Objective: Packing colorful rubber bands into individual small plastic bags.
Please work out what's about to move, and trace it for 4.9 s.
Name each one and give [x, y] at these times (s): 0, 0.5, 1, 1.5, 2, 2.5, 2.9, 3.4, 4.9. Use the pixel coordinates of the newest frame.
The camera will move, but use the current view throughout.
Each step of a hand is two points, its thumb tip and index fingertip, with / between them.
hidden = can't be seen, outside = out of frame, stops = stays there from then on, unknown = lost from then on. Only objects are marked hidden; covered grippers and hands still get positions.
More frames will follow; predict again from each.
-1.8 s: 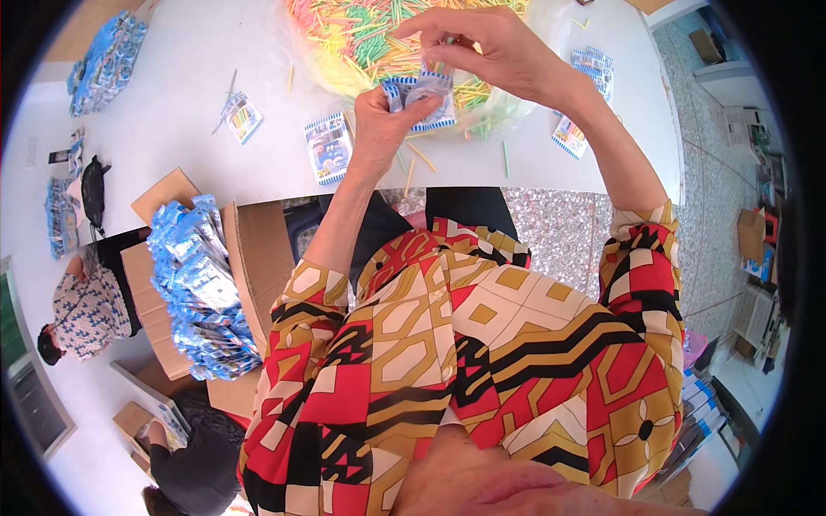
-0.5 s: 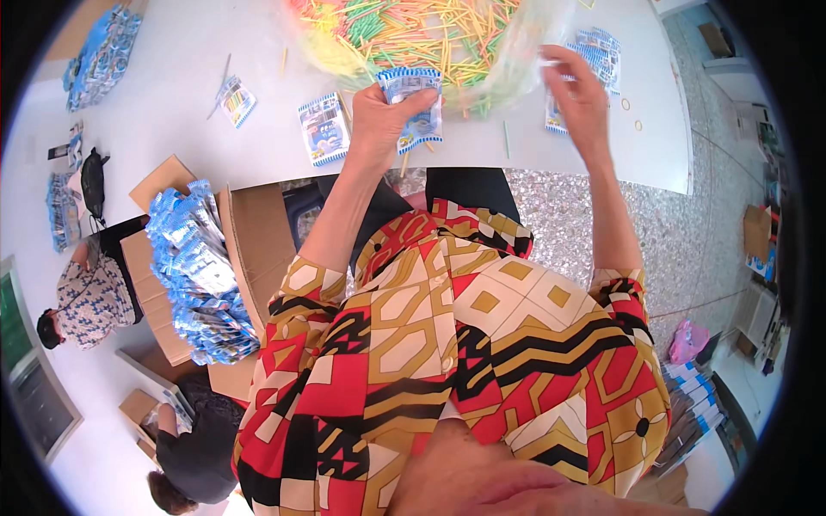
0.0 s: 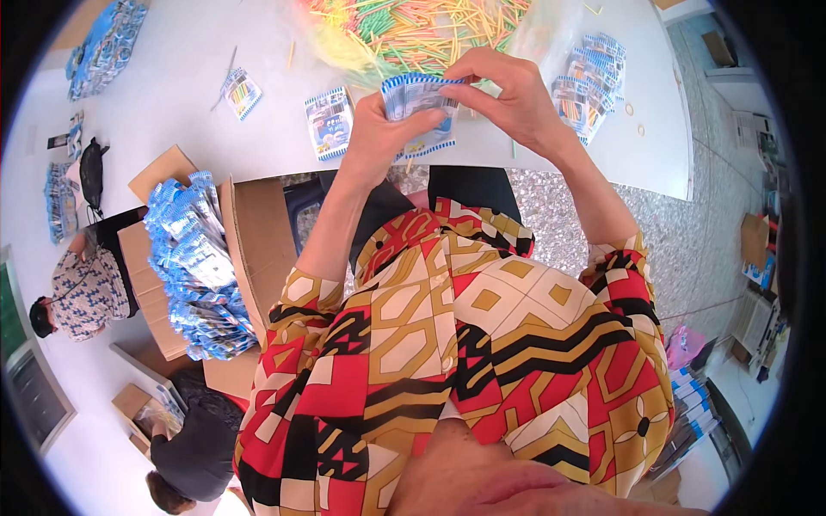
stack of blue-and-white plastic bags: [416, 114] [409, 112] [376, 119] [373, 121] [383, 117] [399, 103] [405, 101] [410, 98] [398, 93]
small blue-and-white plastic bag: [425, 114] [418, 112] [387, 117] [385, 118] [394, 114] [414, 102] [417, 103] [429, 96] [588, 102]
bunch of colorful sticks: hidden hidden hidden hidden [466, 25] [462, 27] [442, 51] [442, 46] hidden
left hand: [439, 113]/[436, 99] [428, 114]/[424, 98] [397, 117]/[387, 101] [397, 118]/[387, 102] [405, 115]/[399, 99] [424, 103]/[420, 87] [430, 101]/[425, 87] [439, 96]/[434, 77] [430, 95]/[423, 78]
right hand: [452, 94]/[449, 81] [451, 109]/[448, 95] [440, 41]/[434, 29] [430, 35]/[430, 29] [458, 30]/[463, 27] [451, 42]/[456, 40] [432, 74]/[434, 63] [440, 57]/[435, 41] [567, 77]/[572, 64]

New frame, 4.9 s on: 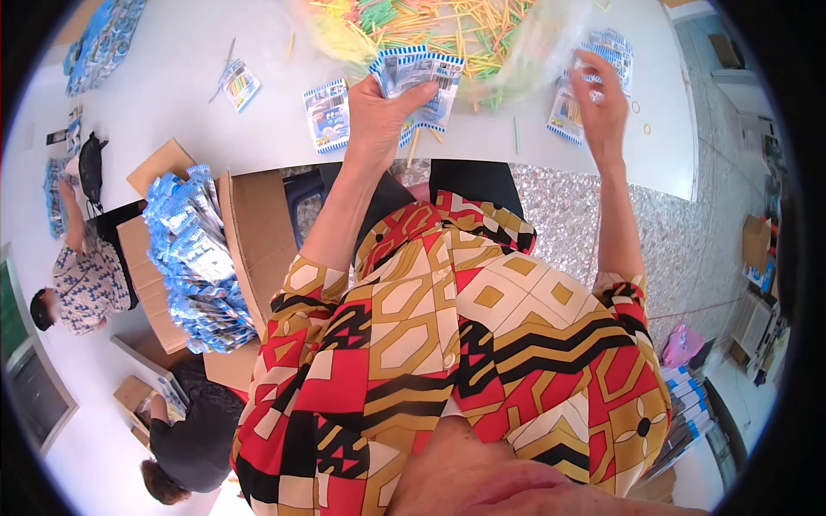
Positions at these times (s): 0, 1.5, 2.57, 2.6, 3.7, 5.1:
stack of blue-and-white plastic bags: [400, 85] [353, 117] [377, 128] [376, 123] [399, 86] [435, 51]
small blue-and-white plastic bag: [436, 93] [372, 118] [396, 122] [397, 117] [424, 90] [475, 54]
bunch of colorful sticks: hidden hidden [413, 18] [416, 15] [474, 24] outside
left hand: [433, 88]/[426, 70] [387, 113]/[373, 96] [407, 124]/[396, 103] [406, 122]/[395, 102] [436, 94]/[427, 77] [464, 56]/[463, 40]
right hand: [574, 73]/[580, 60] [423, 23]/[415, 14] [410, 48]/[415, 27] [413, 40]/[420, 22] [452, 38]/[453, 39] outside/[453, 4]

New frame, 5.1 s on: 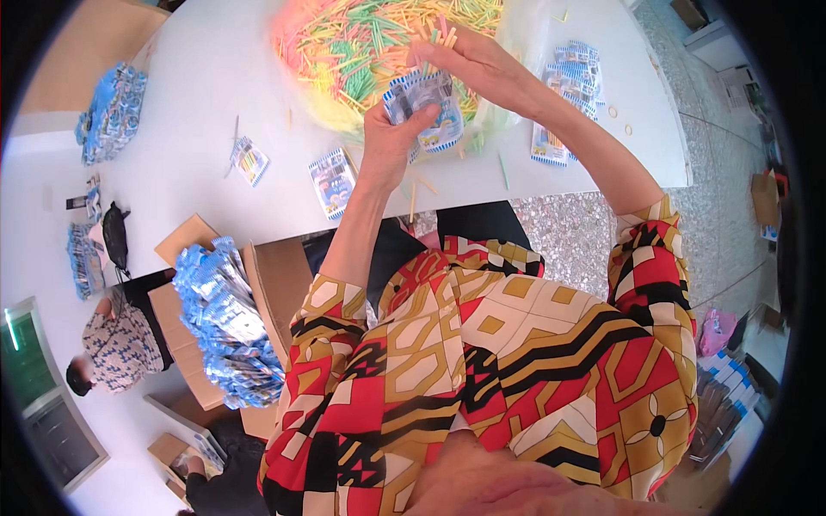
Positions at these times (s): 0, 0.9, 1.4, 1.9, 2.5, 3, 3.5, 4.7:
stack of blue-and-white plastic bags: [410, 110] [393, 105] [371, 90] [390, 143] [423, 153] [390, 164] [391, 177] [371, 182]
small blue-and-white plastic bag: [435, 111] [427, 100] [423, 97] [541, 134] stops
small blue-and-white plastic bag: hidden hidden hidden hidden hidden [422, 159] [416, 176] [400, 170]
left hand: [436, 109]/[432, 94] [414, 96]/[412, 83] [396, 89]/[391, 81] [395, 123]/[404, 116] [439, 144]/[428, 129] [423, 165]/[419, 153] [419, 182]/[413, 165] [399, 174]/[389, 161]
right hand: [419, 57]/[415, 63] [436, 70]/[425, 65] [448, 67]/[441, 62] [562, 125]/[558, 122] [507, 120]/[507, 97] [436, 145]/[432, 126] [430, 168]/[426, 157] [408, 83]/[406, 74]

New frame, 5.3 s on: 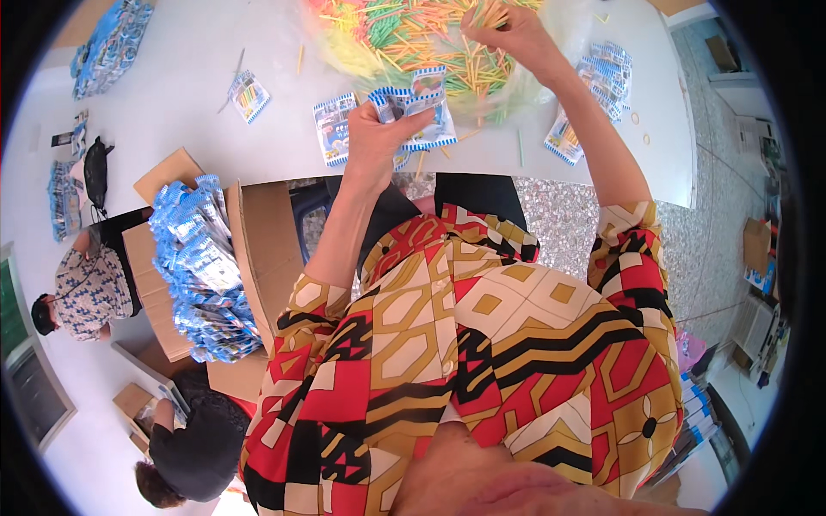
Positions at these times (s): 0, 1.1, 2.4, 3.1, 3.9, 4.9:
stack of blue-and-white plastic bags: [392, 114] [417, 88] [430, 123] [416, 121] [412, 135] [404, 133]
small blue-and-white plastic bag: [430, 111] [457, 96] [554, 126] [583, 102] [585, 92] [585, 92]
small blue-and-white plastic bag: hidden hidden hidden hidden [446, 134] [428, 138]
bunch of colorful sticks: [487, 18] [459, 55] hidden hidden hidden hidden
left hand: [428, 115]/[419, 98] [454, 99]/[451, 81] [439, 100]/[449, 98] [435, 110]/[425, 95] [449, 139]/[444, 123] [432, 138]/[425, 124]
right hand: [467, 32]/[468, 31] [464, 31]/[452, 33] [567, 124]/[567, 117] [552, 126]/[555, 112] [461, 122]/[456, 97] [460, 142]/[456, 134]

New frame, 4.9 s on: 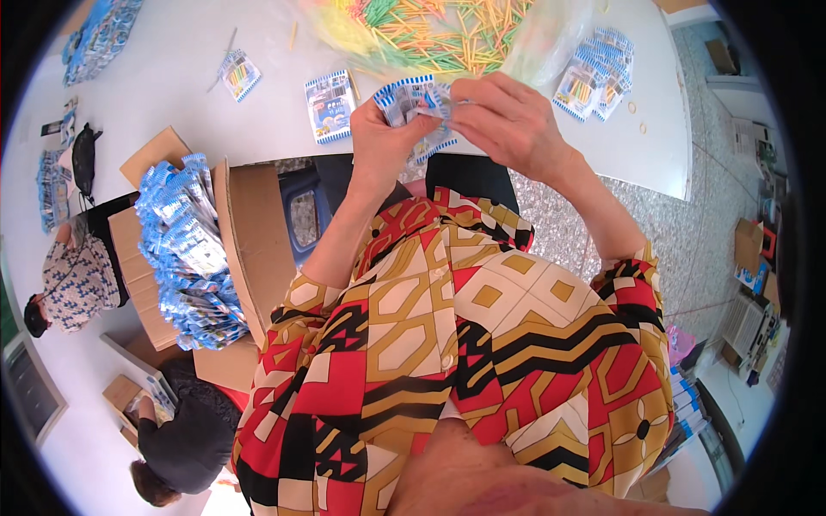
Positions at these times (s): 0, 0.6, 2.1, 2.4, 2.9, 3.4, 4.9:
stack of blue-and-white plastic bags: [405, 111] [407, 125] [346, 119] [352, 115] [364, 114] [373, 107] [425, 74]
small blue-and-white plastic bag: [431, 116] [425, 129] [377, 98] [385, 97] [404, 97] [415, 90] [468, 73]
bunch of colorful sticks: hidden hidden hidden hidden [455, 12] [463, 15] [506, 11]
left hand: [435, 117]/[428, 102] [435, 137]/[432, 124] [378, 111]/[368, 93] [384, 109]/[375, 91] [398, 110]/[389, 89] [405, 104]/[398, 87] [460, 77]/[454, 66]
right hand: [464, 121]/[462, 113] [459, 137]/[450, 130] [411, 32]/[422, 24] [417, 30]/[414, 22] [441, 27]/[446, 25] [450, 29]/[459, 25] [498, 48]/[507, 47]

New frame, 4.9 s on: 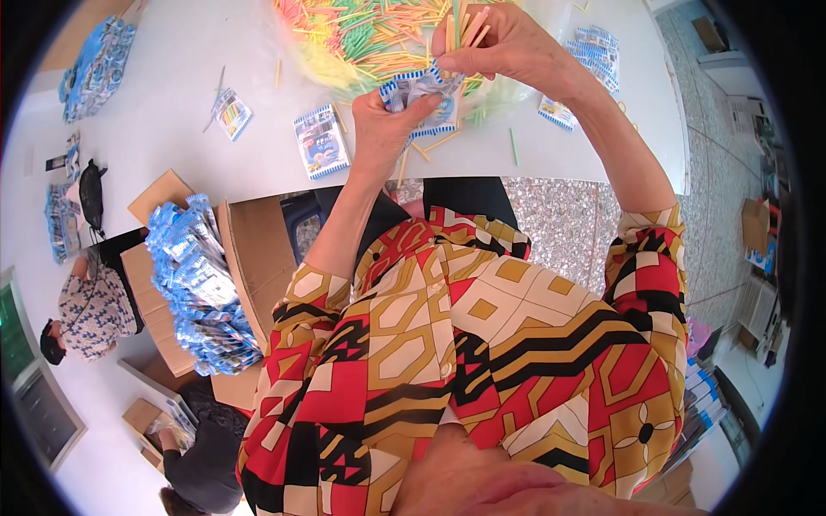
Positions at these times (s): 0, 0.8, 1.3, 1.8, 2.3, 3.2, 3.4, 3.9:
stack of blue-and-white plastic bags: [403, 101] [405, 87] [393, 88] [409, 99] [420, 114] [405, 117] [403, 133] [360, 123]
small blue-and-white plastic bag: [435, 101] [446, 87] [439, 88] [552, 100] [564, 116] [569, 97] stops
small blue-and-white plastic bag: hidden hidden hidden hidden hidden [423, 117] [420, 130] [394, 121]
bunch of colorful sticks: [463, 31] [451, 43] hidden hidden hidden hidden hidden hidden
left hand: [436, 100]/[430, 89] [441, 88]/[436, 78] [434, 88]/[432, 76] [419, 81]/[420, 77] [429, 103]/[431, 95] [421, 117]/[418, 96] [422, 131]/[421, 110] [393, 112]/[388, 102]
right hand: [460, 71]/[470, 69] [445, 27]/[428, 36] [482, 48]/[456, 33] [576, 92]/[571, 91] [580, 102]/[591, 87] [424, 99]/[430, 92] [425, 110]/[420, 95] [405, 96]/[390, 69]

